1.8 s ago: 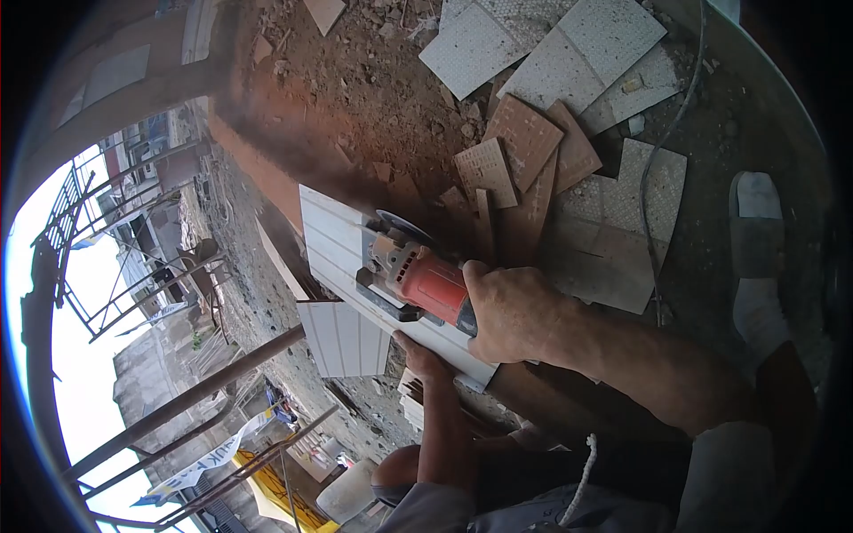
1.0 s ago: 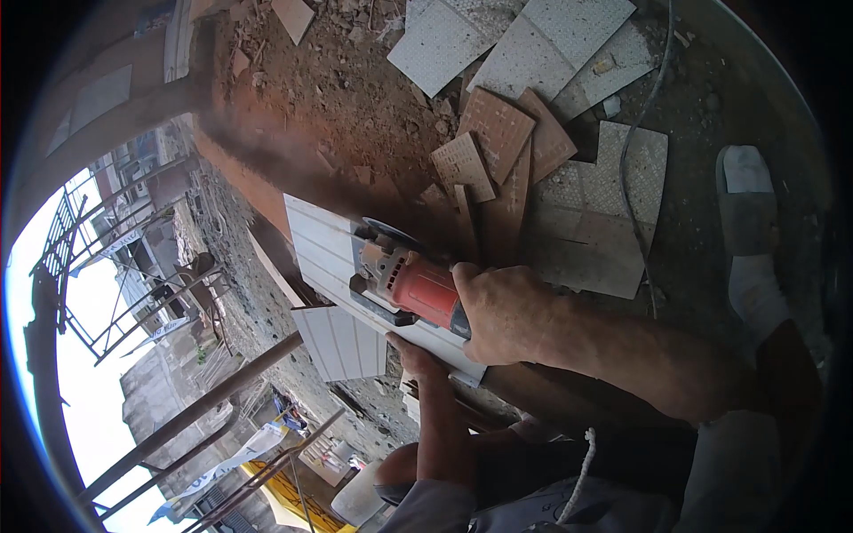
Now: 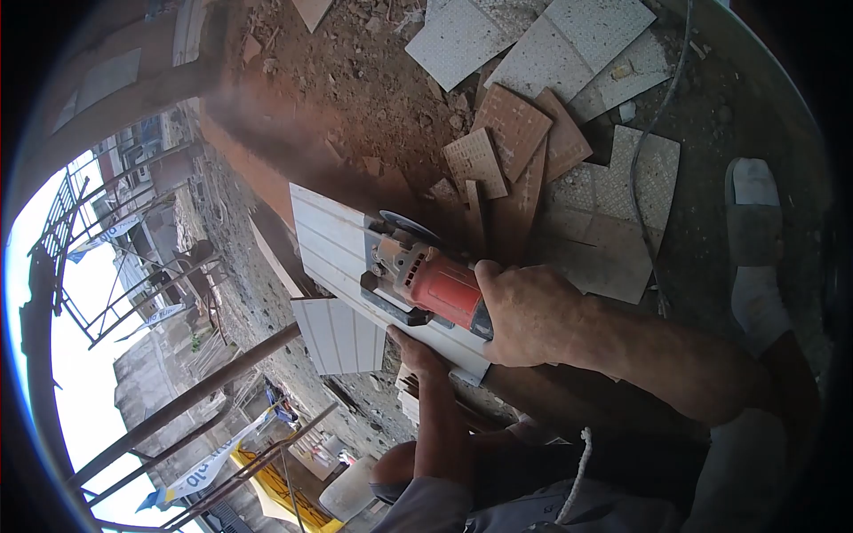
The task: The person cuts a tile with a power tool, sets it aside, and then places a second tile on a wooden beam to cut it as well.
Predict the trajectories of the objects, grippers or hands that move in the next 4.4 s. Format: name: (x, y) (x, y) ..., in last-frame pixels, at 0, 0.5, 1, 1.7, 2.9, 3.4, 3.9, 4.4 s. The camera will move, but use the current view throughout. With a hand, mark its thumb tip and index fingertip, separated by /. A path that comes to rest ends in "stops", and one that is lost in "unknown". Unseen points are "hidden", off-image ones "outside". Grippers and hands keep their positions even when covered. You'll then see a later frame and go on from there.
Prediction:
red angle grinder with guide plate: (437, 284) (421, 275) (400, 263) (355, 242) (361, 248) (385, 259) (404, 268) (413, 274)
right hand: (503, 342)/(501, 280) (489, 326)/(487, 274) (464, 316)/(463, 262) (408, 290)/(408, 236) (412, 298)/(415, 242) (439, 309)/(442, 258) (462, 321)/(464, 266) (472, 329)/(471, 266)

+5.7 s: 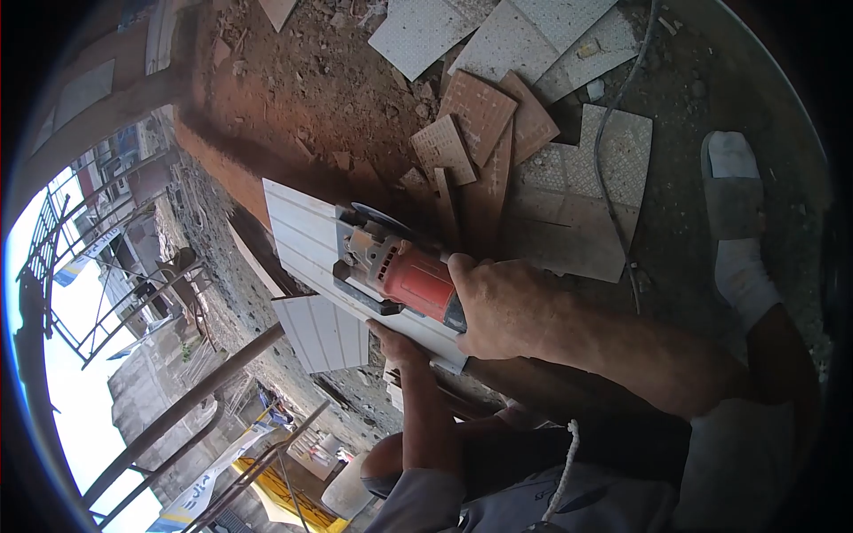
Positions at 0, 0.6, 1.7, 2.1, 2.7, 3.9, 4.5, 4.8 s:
red angle grinder with guide plate: (413, 278) (424, 282) (438, 293) (445, 293) (454, 297) (473, 307) (462, 296) (450, 291)
white tile with tan stripes: (349, 277) (349, 277) (367, 279) (360, 278) stops
right hand: (471, 335)/(472, 273) (480, 339)/(480, 272) (494, 345)/(497, 286) (508, 349)/(506, 288) (513, 355)/(515, 291) (533, 364)/(533, 298) (516, 347)/(519, 288) (511, 345)/(512, 286)

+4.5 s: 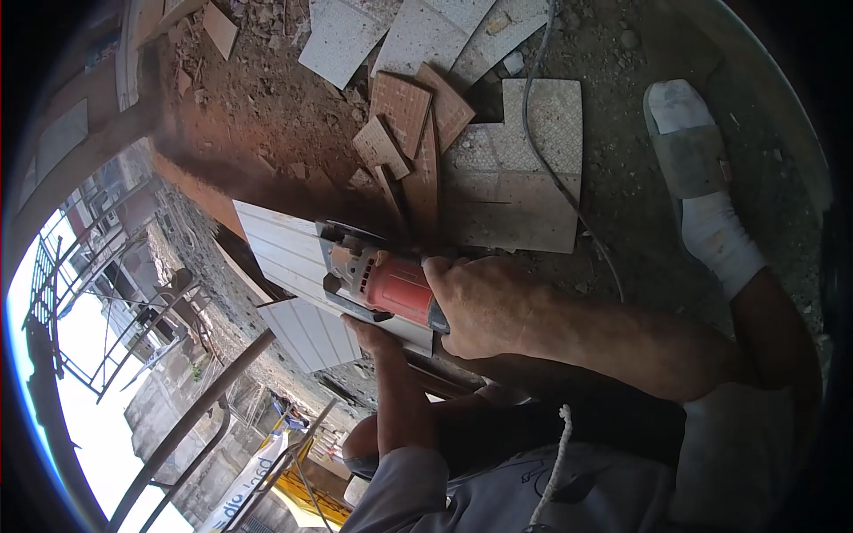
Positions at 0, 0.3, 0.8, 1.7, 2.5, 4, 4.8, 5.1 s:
red angle grinder with guide plate: (396, 284) (384, 281) (400, 286) (377, 279) (383, 286) (422, 300) (435, 305) (440, 307)
right hand: (455, 327)/(451, 271) (448, 325)/(444, 269) (461, 330)/(456, 272) (435, 321)/(431, 267) (448, 331)/(441, 273) (477, 349)/(477, 285) (494, 354)/(494, 296) (496, 356)/(495, 299)

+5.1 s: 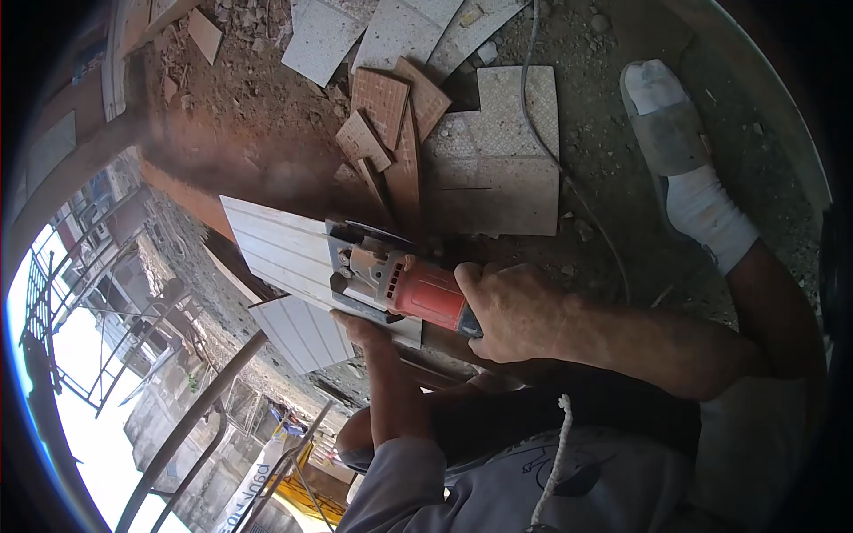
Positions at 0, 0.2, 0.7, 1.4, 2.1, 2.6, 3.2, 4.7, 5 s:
red angle grinder with guide plate: (425, 290) (429, 291) (434, 294) (424, 288) (345, 264) (285, 247) (244, 234) (307, 253) (354, 268)
right hand: (483, 337)/(479, 280) (486, 339)/(483, 278) (491, 342)/(489, 281) (481, 338)/(480, 274) (398, 304)/(396, 246) (325, 284)/(325, 223) (274, 260)/(272, 204) (342, 299)/(345, 231) (390, 320)/(397, 250)

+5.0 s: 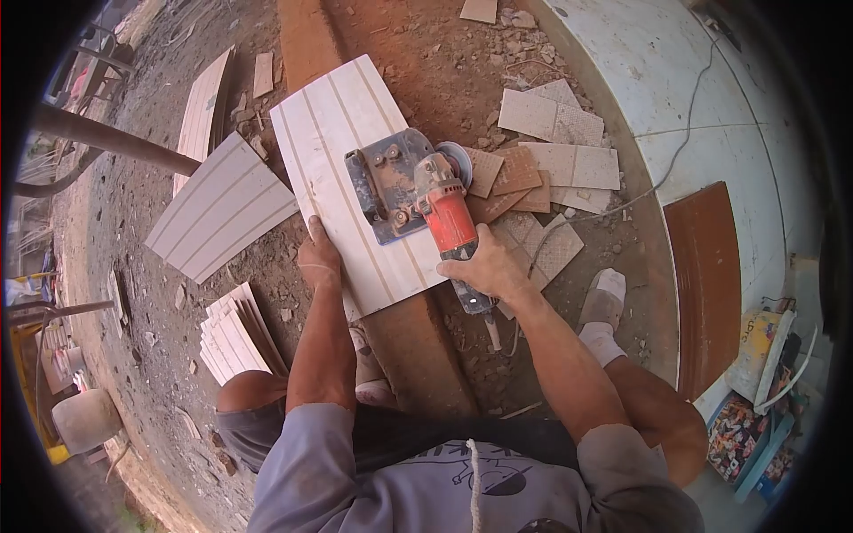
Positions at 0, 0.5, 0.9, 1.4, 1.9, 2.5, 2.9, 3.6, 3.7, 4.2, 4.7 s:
red angle grinder with guide plate: (449, 219) (473, 273) (484, 306) (513, 318) (623, 268) (611, 270) (591, 270) (567, 269) (571, 272) (573, 273) (555, 300)
white tile with tan stripes: (364, 187) (360, 185) (361, 188) (359, 186) (367, 177) (351, 178) (314, 192) (308, 205) (308, 203) (307, 211) (301, 226)
left hand: (314, 217)/(322, 237) (313, 218)/(323, 239) (312, 217)/(318, 238) (319, 215)/(298, 223) (452, 160)/(396, 134) (383, 165)/(354, 139) (323, 190)/(314, 163) (317, 195)/(308, 171) (317, 193)/(309, 173) (308, 216)/(307, 208) (294, 241)/(286, 238)
right hand: (445, 271)/(477, 239) (468, 325)/(500, 291) (479, 359)/(505, 324) (500, 373)/(523, 346) (596, 326)/(609, 293) (581, 323)/(591, 304) (559, 329)/(573, 305) (539, 331)/(551, 304) (544, 332)/(555, 303) (545, 334)/(555, 305) (524, 367)/(539, 330)

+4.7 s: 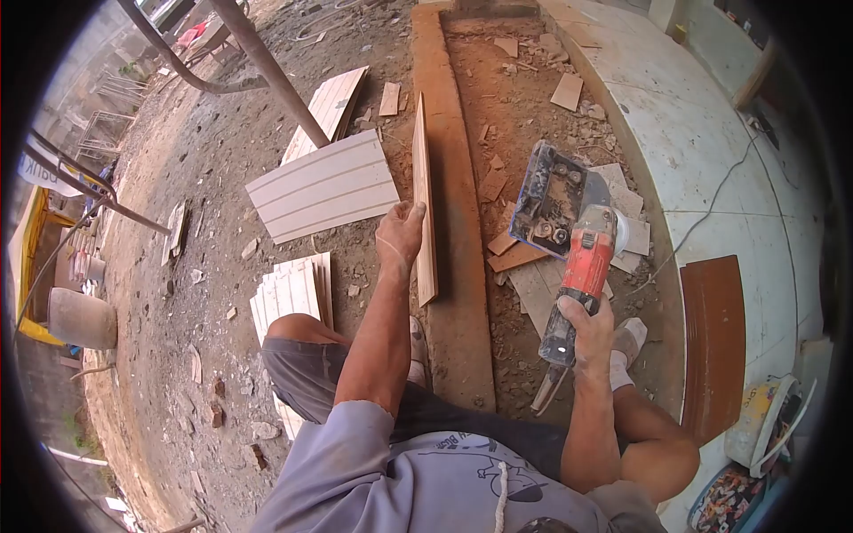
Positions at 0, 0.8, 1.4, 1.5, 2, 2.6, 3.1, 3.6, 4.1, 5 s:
red angle grinder with guide plate: (588, 260) (604, 269) (622, 278) (606, 279) (528, 292) (529, 300) (528, 306) (521, 292) (518, 286) (517, 259)
white tile with tan stripes: (424, 200) (440, 198) (450, 222) (453, 222) (448, 226) (459, 216) stops
left hand: (419, 205)/(406, 207) (461, 218)/(452, 222) (498, 256)/(483, 239) (496, 251)/(479, 237) (401, 239)/(391, 240) (419, 229)/(413, 228) (416, 228)/(412, 234) (419, 225)/(411, 231) (425, 220)/(411, 233) (429, 217)/(414, 236)
right hand: (565, 299)/(576, 289) (582, 306)/(592, 299) (600, 311)/(610, 306) (585, 314)/(596, 308) (515, 329)/(533, 318) (516, 336)/(540, 326) (511, 336)/(536, 324) (504, 317)/(536, 301) (502, 308)/(536, 298) (503, 281)/(537, 269)

